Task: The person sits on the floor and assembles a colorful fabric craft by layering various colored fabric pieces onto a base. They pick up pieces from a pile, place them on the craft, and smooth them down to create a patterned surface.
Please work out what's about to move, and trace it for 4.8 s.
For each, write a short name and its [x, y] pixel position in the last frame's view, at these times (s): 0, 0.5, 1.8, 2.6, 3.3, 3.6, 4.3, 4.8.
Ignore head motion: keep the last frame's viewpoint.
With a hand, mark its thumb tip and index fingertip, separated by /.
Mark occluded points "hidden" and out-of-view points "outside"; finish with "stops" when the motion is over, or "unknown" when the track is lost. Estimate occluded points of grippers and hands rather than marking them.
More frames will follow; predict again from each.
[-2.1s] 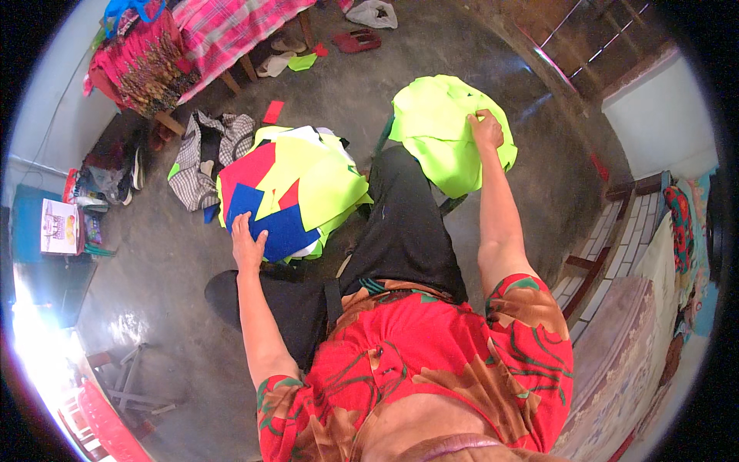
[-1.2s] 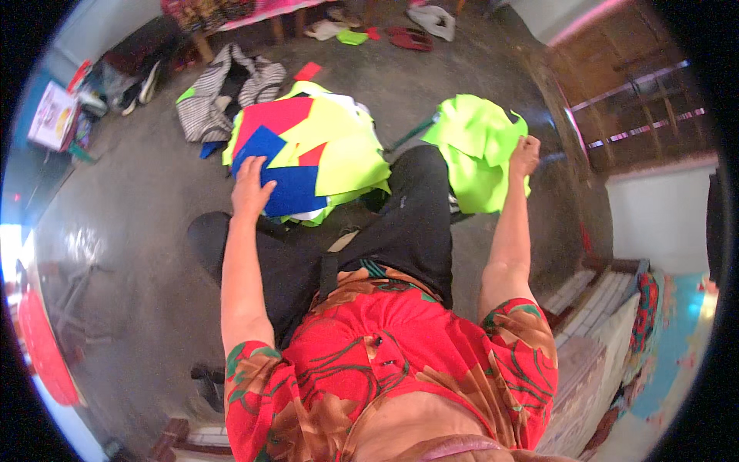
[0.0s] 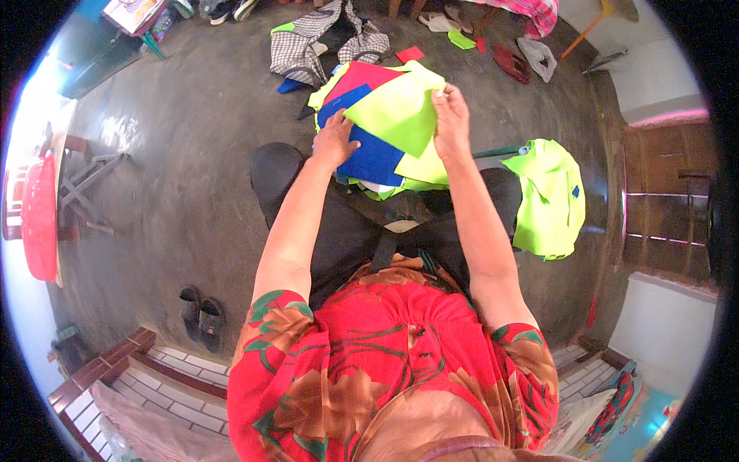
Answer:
neon green fabric piece: [398, 112] [394, 145] stops
neon green fabric piece: hidden hidden [527, 161] [533, 159] [548, 125] [466, 86] [385, 105] [381, 97]
left hand: [357, 145]/[354, 116] [353, 142]/[358, 118] [399, 110]/[391, 94] [541, 176]/[538, 161] [571, 113]/[569, 111] [470, 58]/[468, 58] [365, 117]/[372, 96] [352, 101]/[359, 77]
right hand: [438, 95]/[435, 88] [450, 117]/[455, 99] [417, 160]/[417, 155] [413, 152]/[416, 134] [406, 170]/[405, 164] [417, 171]/[416, 165] [423, 171]/[420, 164] [423, 171]/[422, 162]

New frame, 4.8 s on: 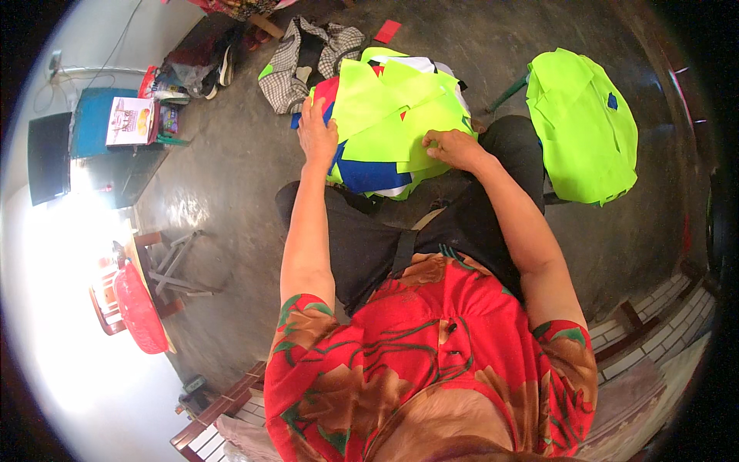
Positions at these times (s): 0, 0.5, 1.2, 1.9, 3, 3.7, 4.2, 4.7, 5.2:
neon green fabric piece: hidden hidden hidden [549, 97] [467, 99] [426, 128] [390, 73] [396, 85] [398, 85]
left hand: [333, 122]/[323, 99] [388, 127]/[377, 101] [392, 159]/[379, 133] [393, 158]/[381, 132] [397, 158]/[383, 133] [435, 152]/[417, 124] [385, 58]/[373, 51] [382, 120]/[391, 104] [387, 139]/[400, 118]
right hand: [432, 153]/[429, 143] [424, 157]/[422, 146] [422, 152]/[420, 144] [550, 121]/[553, 90] [483, 108]/[476, 110] [447, 122]/[439, 134] [465, 104]/[453, 114] [461, 107]/[449, 119] [451, 113]/[443, 124]

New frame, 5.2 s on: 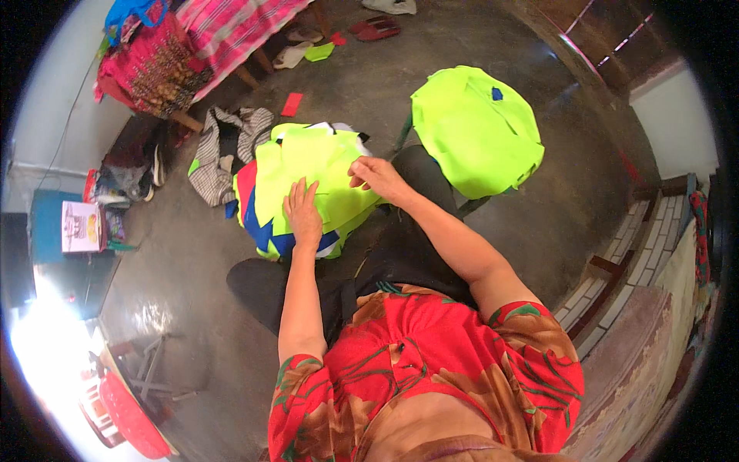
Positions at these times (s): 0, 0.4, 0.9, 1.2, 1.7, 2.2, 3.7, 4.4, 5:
neon green fabric piece: hidden hidden [443, 117] [440, 115] [430, 90] [370, 191] [244, 166] [266, 188] [265, 189]
left hand: [309, 205]/[315, 183] [310, 204]/[316, 182] [311, 204]/[316, 182] [312, 202]/[317, 183] [312, 202]/[317, 182] [312, 205]/[317, 183] [240, 182]/[240, 169] [264, 205]/[256, 199] [269, 206]/[257, 202]
right hand: [355, 165]/[352, 177] [363, 172]/[361, 173] [444, 131]/[441, 105] [439, 119]/[440, 109] [458, 79]/[450, 78] [371, 159]/[372, 160] [357, 177]/[356, 179] [358, 184]/[358, 183] [358, 183]/[358, 182]

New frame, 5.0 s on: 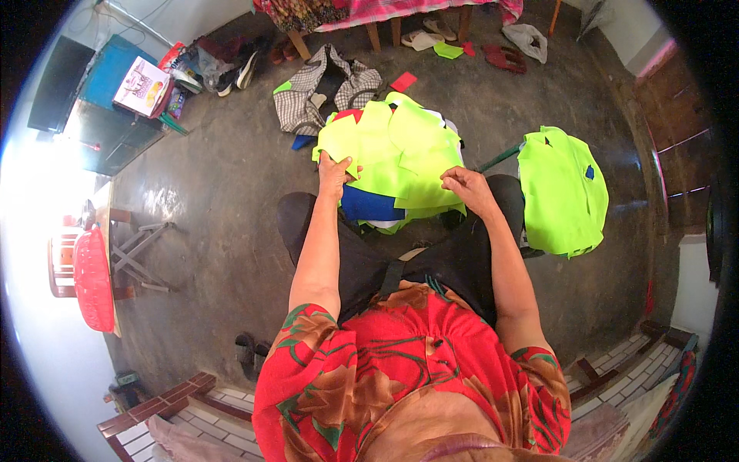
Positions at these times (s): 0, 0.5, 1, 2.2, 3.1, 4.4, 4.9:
left hand: [351, 158]/[341, 148] [362, 168]/[359, 167] [322, 152]/[319, 164] [341, 156]/[323, 138] [377, 175]/[371, 153] [379, 175]/[372, 153] [390, 176]/[380, 153]
right hand: [446, 180]/[445, 179] [446, 181]/[444, 179] [447, 183]/[446, 180] [445, 186]/[446, 183] [440, 183]/[439, 178] [534, 227]/[544, 210] [555, 209]/[545, 196]

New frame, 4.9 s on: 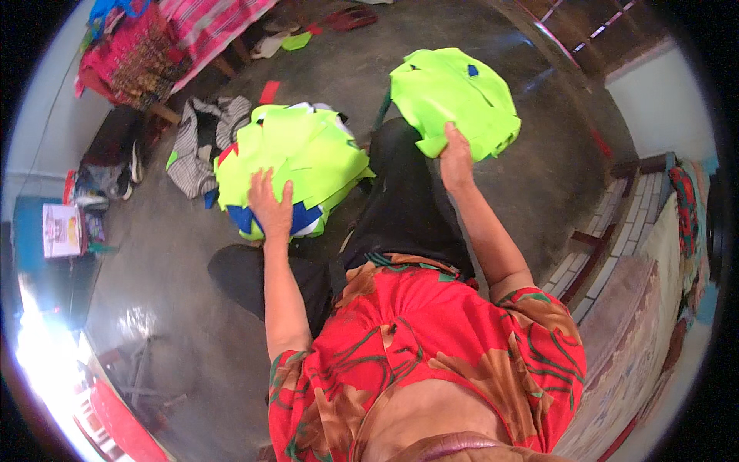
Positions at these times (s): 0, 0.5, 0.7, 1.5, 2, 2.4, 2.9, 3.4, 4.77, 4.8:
neon green fabric piece: [435, 131] [320, 213] [326, 211] [273, 205] [269, 190] [269, 190] [269, 190] [269, 190] hidden hidden
left hand: [289, 184]/[270, 169] [304, 198]/[310, 193] [321, 207]/[311, 194] [251, 215]/[231, 204] [233, 206]/[212, 199] [278, 202]/[264, 187] [277, 203]/[262, 184] [279, 202]/[263, 185] stops
right hand: [452, 124]/[438, 118] [325, 220]/[312, 190] [331, 213]/[314, 187] [335, 197]/[327, 185] [335, 199]/[328, 189] [325, 204]/[319, 194] [423, 144]/[425, 125] [462, 152]/[481, 129] [445, 113]/[440, 111] [445, 113]/[438, 111]

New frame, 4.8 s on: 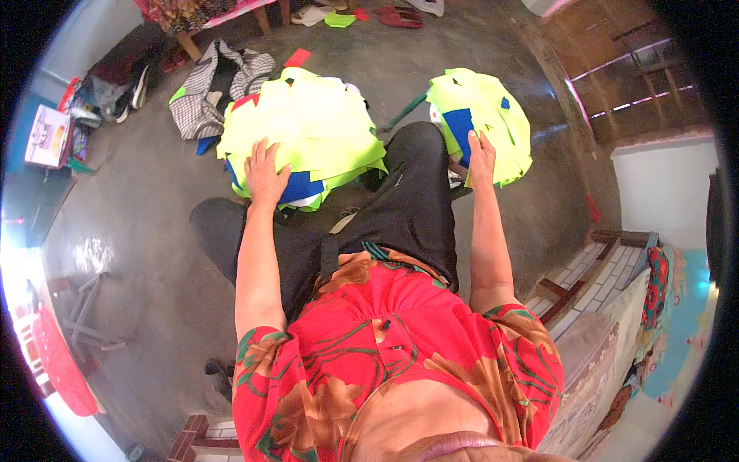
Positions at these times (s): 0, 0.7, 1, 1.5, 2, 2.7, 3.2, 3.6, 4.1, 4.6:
blue fabric piece: [460, 129] [391, 141] [354, 158] [349, 156] [312, 159] [299, 161] [301, 162] [300, 165] [292, 169] [292, 169]
neon green fabric piece: hidden [427, 180] [388, 188] [380, 188] [364, 145] [367, 144] [345, 127] [341, 128] [334, 131] [334, 131]
left hand: [288, 167]/[276, 144] [300, 162]/[284, 143] [337, 181]/[336, 179] [345, 175]/[343, 171] [305, 159]/[305, 148] [291, 174]/[289, 166] [292, 181]/[285, 175] [281, 182]/[273, 181] [263, 171]/[252, 166] [284, 158]/[274, 134]
right hand: [471, 132]/[464, 129] [423, 120]/[406, 109] [379, 137]/[359, 131] [377, 132]/[355, 132] [392, 127]/[371, 120] [393, 128]/[377, 120] [374, 99]/[353, 93] [368, 106]/[361, 103] [326, 177]/[325, 173] [344, 223]/[339, 217]

